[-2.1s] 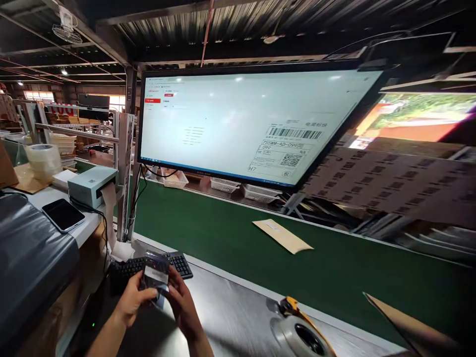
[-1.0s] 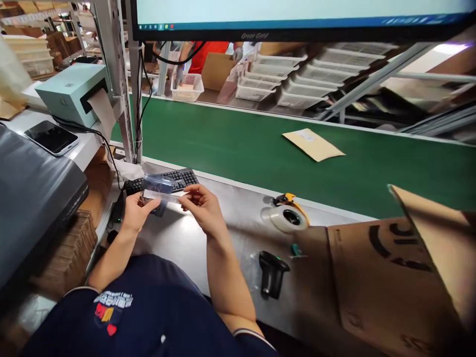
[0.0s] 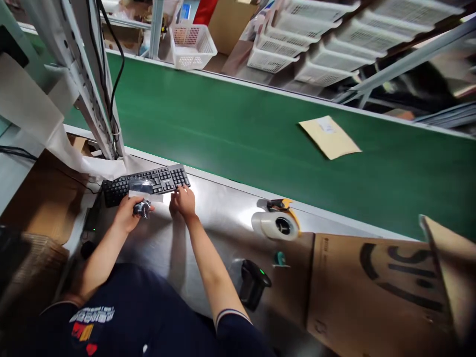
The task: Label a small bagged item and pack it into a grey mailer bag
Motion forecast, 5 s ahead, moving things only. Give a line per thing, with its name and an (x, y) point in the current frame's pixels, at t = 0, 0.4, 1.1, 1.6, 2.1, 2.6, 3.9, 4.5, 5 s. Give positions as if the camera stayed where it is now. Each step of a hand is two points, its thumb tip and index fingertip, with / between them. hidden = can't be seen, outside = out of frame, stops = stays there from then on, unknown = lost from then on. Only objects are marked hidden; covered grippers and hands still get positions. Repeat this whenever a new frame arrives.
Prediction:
left hand: (145, 197)/(141, 198) (147, 195)/(144, 193) (152, 205)/(145, 199) (155, 203)/(149, 197) (157, 201)/(148, 193) (156, 201)/(147, 193) (154, 199)/(145, 191) (153, 203)/(146, 199) (150, 203)/(144, 199)
right hand: (175, 194)/(176, 188) (181, 191)/(182, 185) (178, 206)/(181, 199) (172, 195)/(176, 190) (174, 210)/(178, 202) (175, 209)/(178, 202) (170, 204)/(174, 198) stops

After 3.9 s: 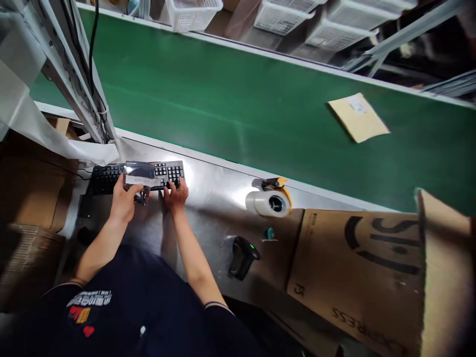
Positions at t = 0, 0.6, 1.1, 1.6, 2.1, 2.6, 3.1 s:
small clear bagged item with white label: (140, 178) (141, 182) (138, 182) (136, 182) (138, 183) (139, 185) (134, 186)
left hand: (145, 183)/(136, 175) (144, 187)/(137, 184) (141, 188)/(135, 184) (138, 187)/(133, 184) (139, 189)/(133, 186) (140, 192)/(134, 189) (135, 193)/(129, 190)
right hand: (166, 187)/(170, 181) (169, 186)/(174, 179) (168, 185)/(172, 179) (171, 179)/(176, 173) (176, 183)/(184, 176) (179, 195)/(182, 188) (174, 181)/(179, 175)

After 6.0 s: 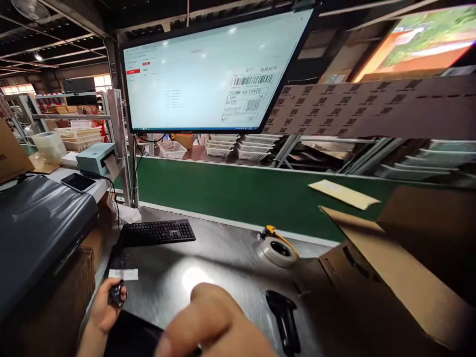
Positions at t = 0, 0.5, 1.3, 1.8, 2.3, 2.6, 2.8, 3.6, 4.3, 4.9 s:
small clear bagged item with white label: hidden hidden (123, 265) (140, 244) (143, 231) (153, 224) (155, 224) (157, 226) (157, 221) (131, 261)

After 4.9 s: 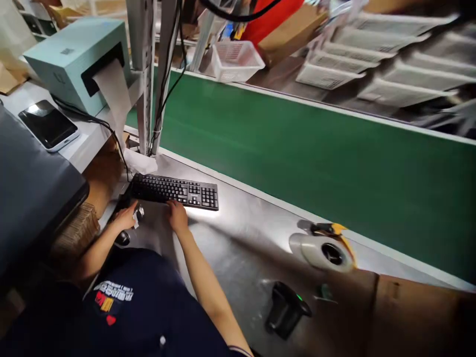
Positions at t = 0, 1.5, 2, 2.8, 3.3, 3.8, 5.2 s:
small clear bagged item with white label: (138, 214) (141, 203) (151, 203) (190, 204) (192, 207) (195, 201) (194, 189)
left hand: (133, 219)/(138, 199) (139, 209)/(138, 190) unknown

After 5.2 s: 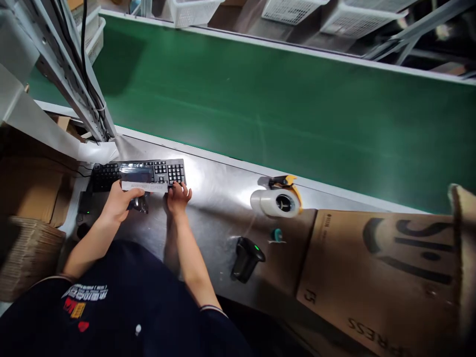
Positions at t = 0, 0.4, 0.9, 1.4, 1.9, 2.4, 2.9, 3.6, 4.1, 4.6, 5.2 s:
small clear bagged item with white label: (138, 182) (142, 191) (138, 195) (141, 195) (137, 191) (126, 184) stops
left hand: (145, 191)/(143, 184) (150, 200)/(145, 191) (150, 205)/(143, 195) (153, 204)/(143, 195) (147, 198)/(140, 191) (137, 190)/(129, 182) stops
right hand: (172, 190)/(172, 185) (166, 194)/(163, 192) (157, 203)/(163, 216) (161, 201)/(166, 213) (176, 193)/(172, 193) (167, 186)/(171, 179) (170, 180)/(175, 174) (174, 184)/(184, 179) (170, 187)/(176, 180) (169, 184)/(174, 179) (169, 182)/(173, 176)

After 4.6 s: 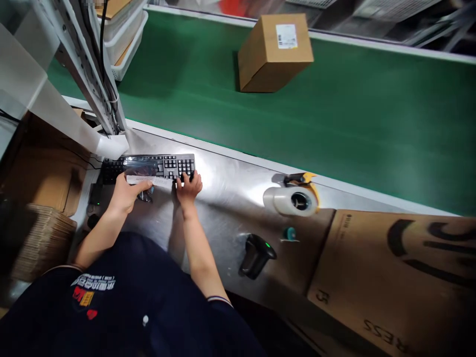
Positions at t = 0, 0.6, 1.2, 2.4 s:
right hand: (179, 178)/(184, 174) (179, 176)/(184, 170) (185, 170)/(190, 166) (186, 181)/(190, 176)

